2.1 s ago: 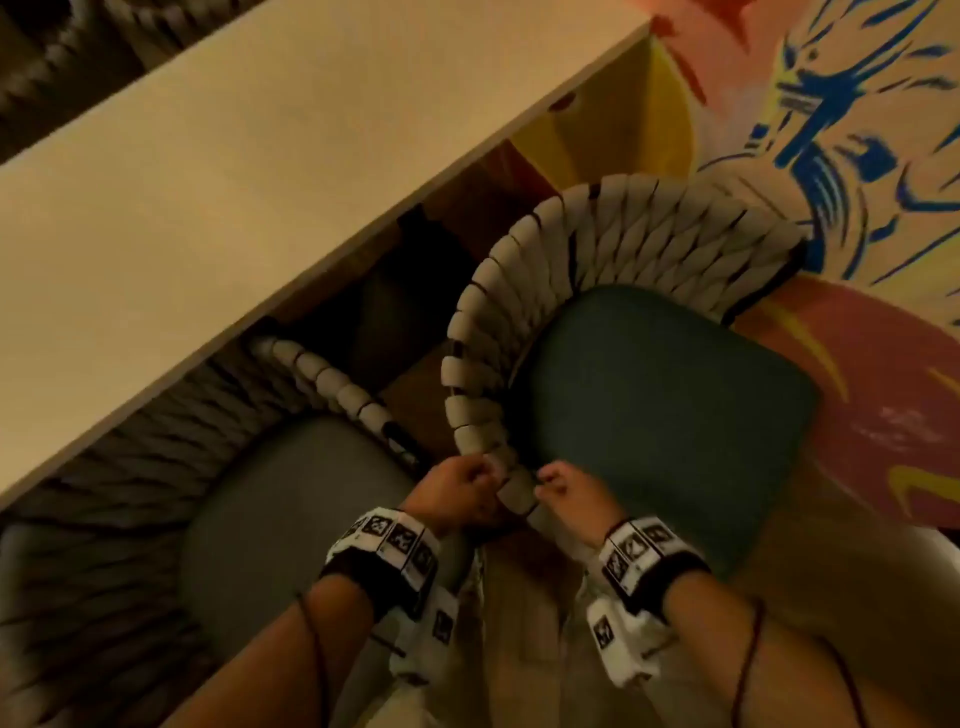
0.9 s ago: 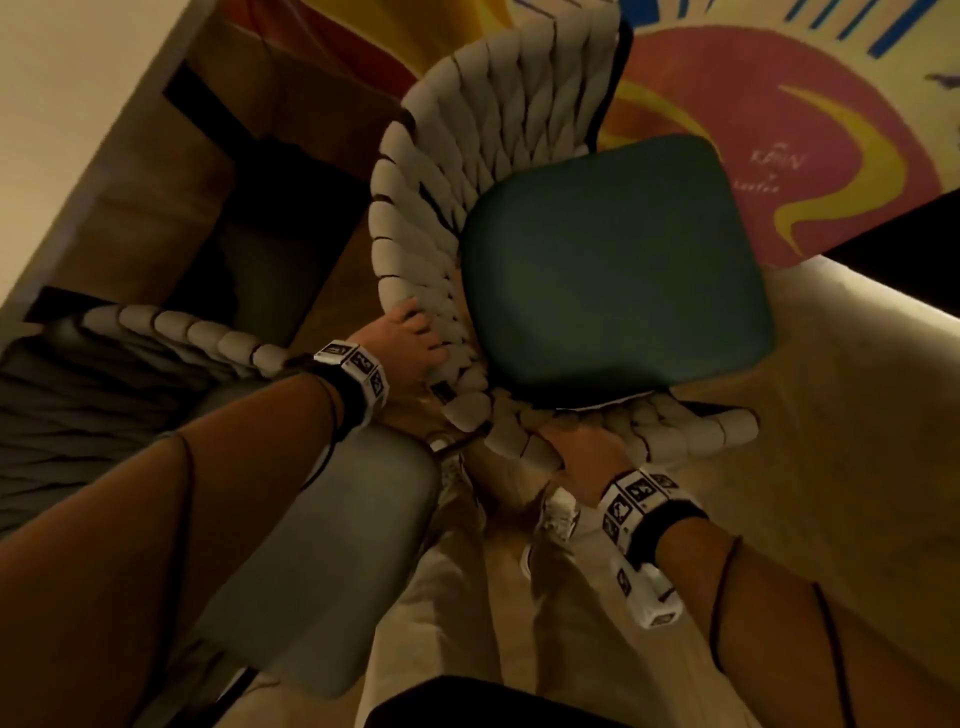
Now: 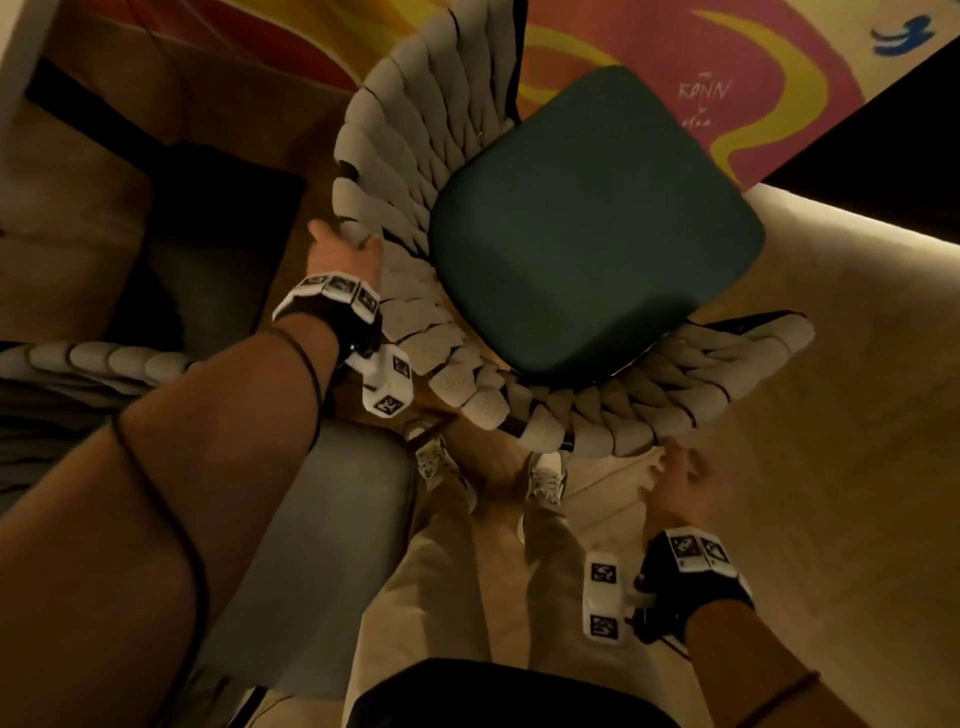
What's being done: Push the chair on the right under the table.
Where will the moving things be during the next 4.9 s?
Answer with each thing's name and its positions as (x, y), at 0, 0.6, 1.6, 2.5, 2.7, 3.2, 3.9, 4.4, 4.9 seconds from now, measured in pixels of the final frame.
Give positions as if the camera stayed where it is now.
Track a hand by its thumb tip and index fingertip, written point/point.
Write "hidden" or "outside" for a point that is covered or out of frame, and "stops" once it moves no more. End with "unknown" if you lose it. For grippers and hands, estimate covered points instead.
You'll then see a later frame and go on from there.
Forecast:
woven chair with dark green seat: (555, 248) (515, 253) (420, 235) (430, 229) (426, 229) (419, 209) (391, 190) (385, 186) (382, 166)
left hand: (375, 238)/(334, 234) (340, 305)/(308, 304) (351, 343)/(378, 398) (322, 346)/(292, 380) (376, 332)/(362, 383) (323, 312)/(315, 352) (292, 291)/(282, 331) (267, 269)/(278, 318) (236, 434)/(263, 449)
right hand: (672, 441)/(684, 451) (610, 393)/(622, 410) (610, 182)/(641, 174) (563, 218)/(561, 227) (574, 166)/(573, 173) (576, 80)/(593, 88) (525, 52)/(546, 60) (536, 9)/(540, 65) (509, 219)/(507, 236)

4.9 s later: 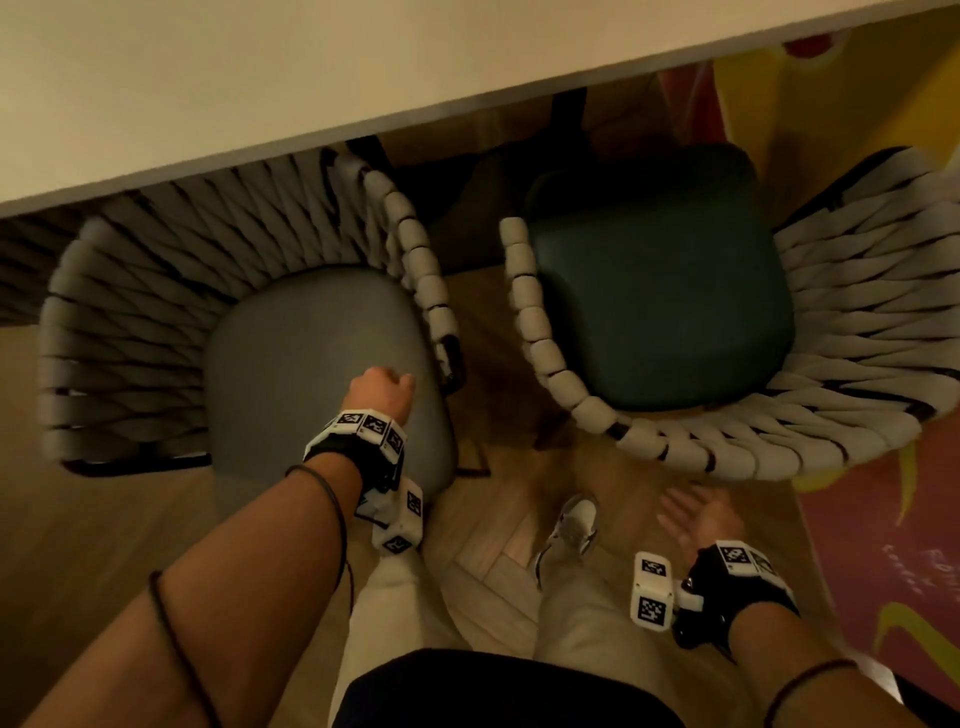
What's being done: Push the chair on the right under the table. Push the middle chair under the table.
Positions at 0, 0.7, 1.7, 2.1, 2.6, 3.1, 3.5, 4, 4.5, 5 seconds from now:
woven chair with grey seat: (278, 338) (334, 339) (314, 411) (342, 415) (330, 458) (318, 461) (315, 418) (345, 424) (364, 430) (347, 429)
left hand: (411, 375)/(408, 397) (83, 414)/(58, 413) (84, 611)/(80, 601) outside (18, 468)/(18, 443) outside (23, 547)/(5, 532) (27, 520)/(16, 518) (27, 434)/(36, 432) (34, 519)/(30, 533)
right hand: (713, 495)/(693, 491) (325, 483)/(315, 491) (125, 621)/(113, 632) outside/(54, 494) (12, 678)/(51, 615) outside/(59, 675) (158, 681)/(174, 632) (278, 718)/outside (225, 636)/(249, 657) (292, 609)/(333, 636)

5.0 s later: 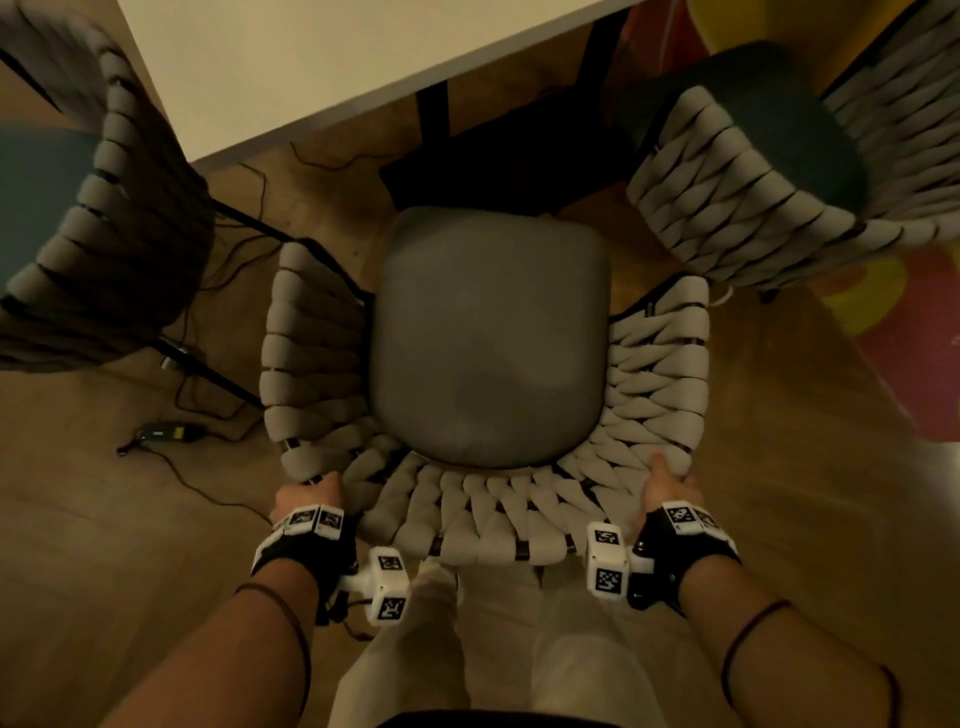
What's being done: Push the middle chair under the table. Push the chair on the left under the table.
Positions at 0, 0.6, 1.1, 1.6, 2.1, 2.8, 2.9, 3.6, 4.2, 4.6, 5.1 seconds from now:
woven chair with grey seat: (487, 383) (512, 350) (535, 318) (544, 312) (310, 256) stops
woven chair with teal seat: (82, 203) (82, 203) (82, 203) (82, 203) (82, 203) (82, 203) (82, 203) (41, 270) (17, 267) outside outside
left hand: (337, 480)/(329, 501) (386, 446)/(378, 478) (435, 420)/(434, 471) (434, 410)/(430, 438) (284, 533)/(286, 555) outside outside outside outside outside outside
right hand: (664, 455)/(688, 481) (698, 395)/(690, 409) (733, 326)/(729, 338) (718, 311)/(747, 281) (482, 431)/(480, 441) (139, 297)/(143, 309) (71, 214)/(119, 242) (35, 311)/(99, 325) outside/(7, 387) outside outside

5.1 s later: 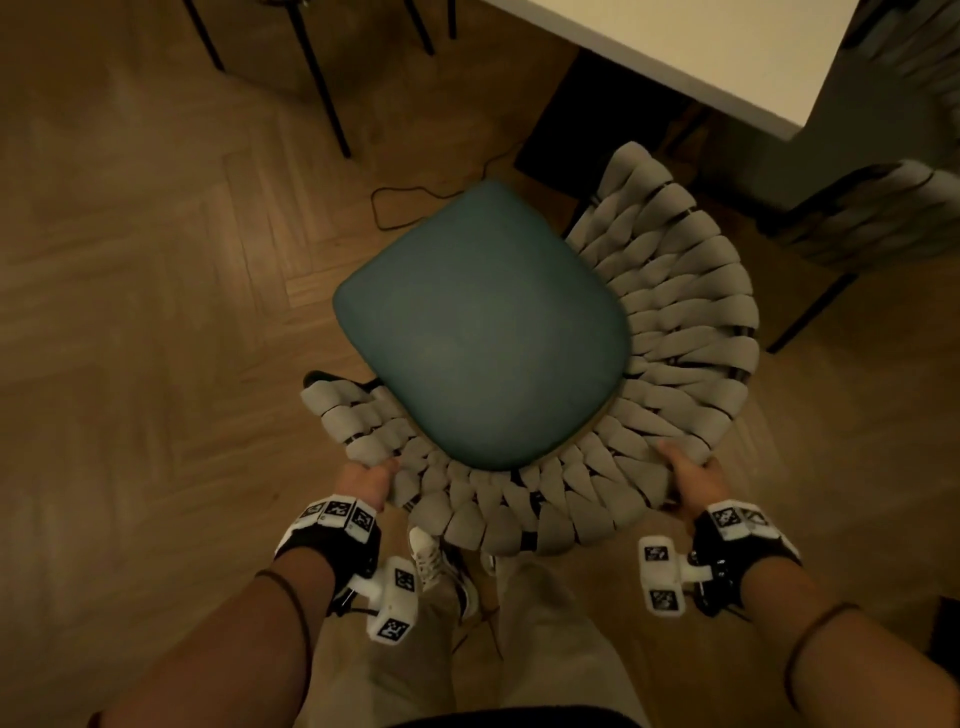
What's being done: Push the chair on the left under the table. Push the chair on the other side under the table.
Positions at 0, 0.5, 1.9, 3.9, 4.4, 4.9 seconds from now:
woven chair with teal seat: (525, 353) (517, 337) (464, 320) (589, 330) stops
left hand: (396, 458)/(390, 468) (358, 411)/(344, 416) (301, 314)/(277, 305) unknown
right hand: (655, 440)/(673, 448) (637, 426)/(644, 432) (524, 446)/(542, 458) unknown

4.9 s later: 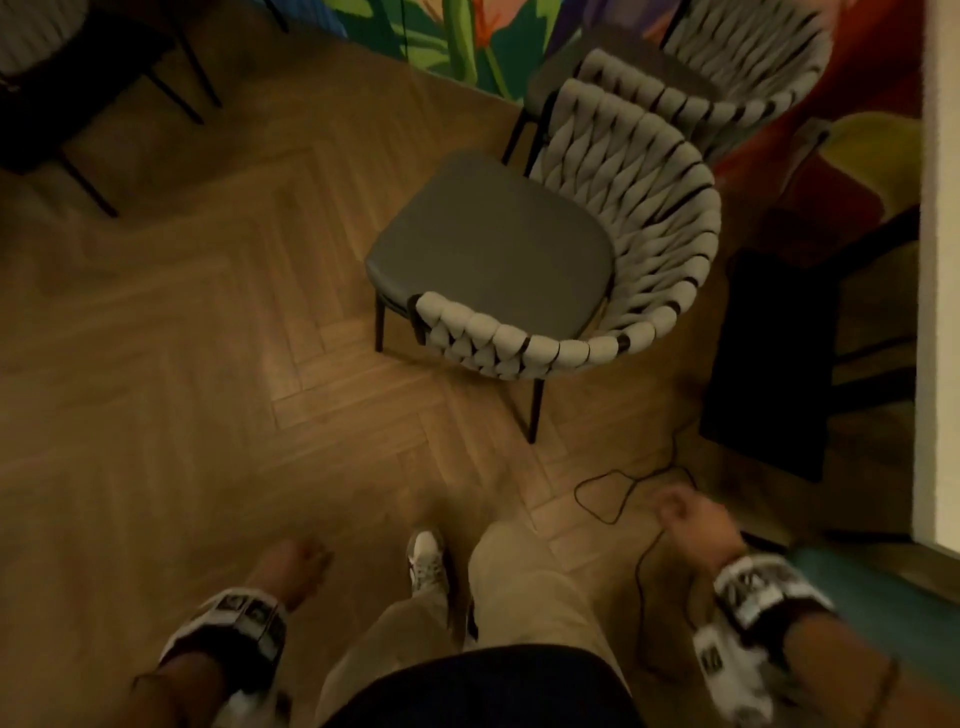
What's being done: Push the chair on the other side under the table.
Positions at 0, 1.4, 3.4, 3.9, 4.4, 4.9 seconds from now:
woven chair with grey seat: (547, 248) (528, 292) (521, 330) (543, 336) (567, 322) (594, 318)

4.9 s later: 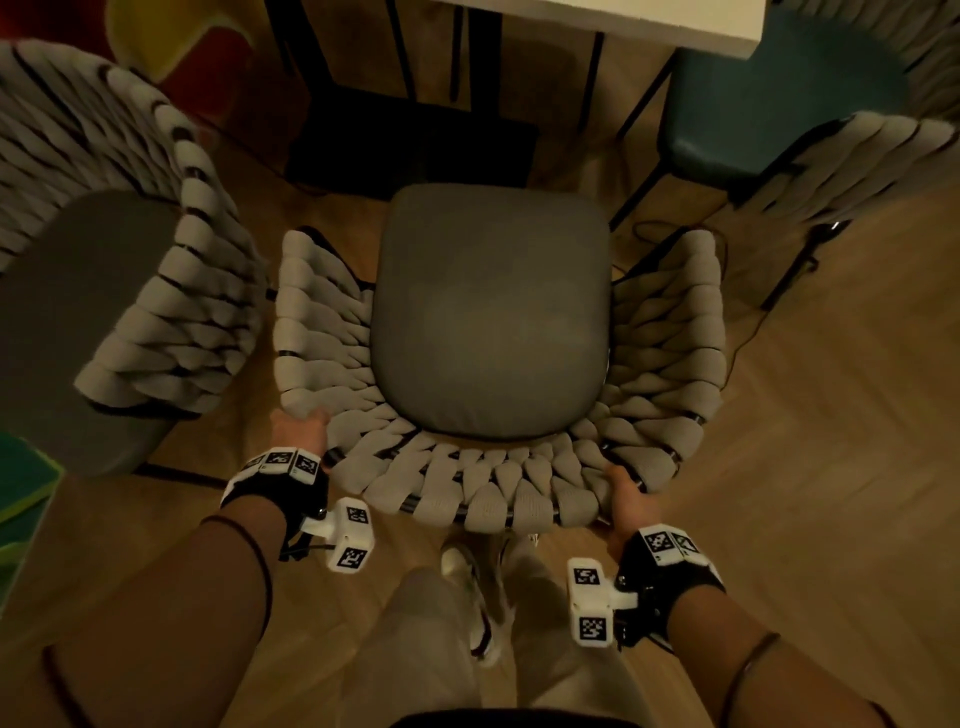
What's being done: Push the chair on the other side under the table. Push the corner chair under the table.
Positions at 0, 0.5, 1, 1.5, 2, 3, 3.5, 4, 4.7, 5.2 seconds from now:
woven chair with grey seat: (495, 353) (476, 332) (471, 307) stops
woven chair with grey seat: (105, 278) (105, 278) (55, 258) (70, 281) (69, 374) (58, 446) (82, 465) (119, 430) (112, 406) (106, 360)
left hand: (331, 410)/(293, 414) (295, 343)/(267, 356) (184, 300)/(153, 286) (162, 346)/(151, 321) (38, 549)/(54, 501) (22, 598)/(58, 612) outside outside outside outside
right hand: (601, 463)/(603, 465) (549, 453)/(551, 461) (357, 381)/(356, 402) (274, 323)/(266, 336) (169, 390)/(166, 404) (56, 349)/(116, 327) (128, 439)/(181, 424) (148, 488)/(189, 495) (179, 360)/(228, 350) (156, 361)/(213, 360)

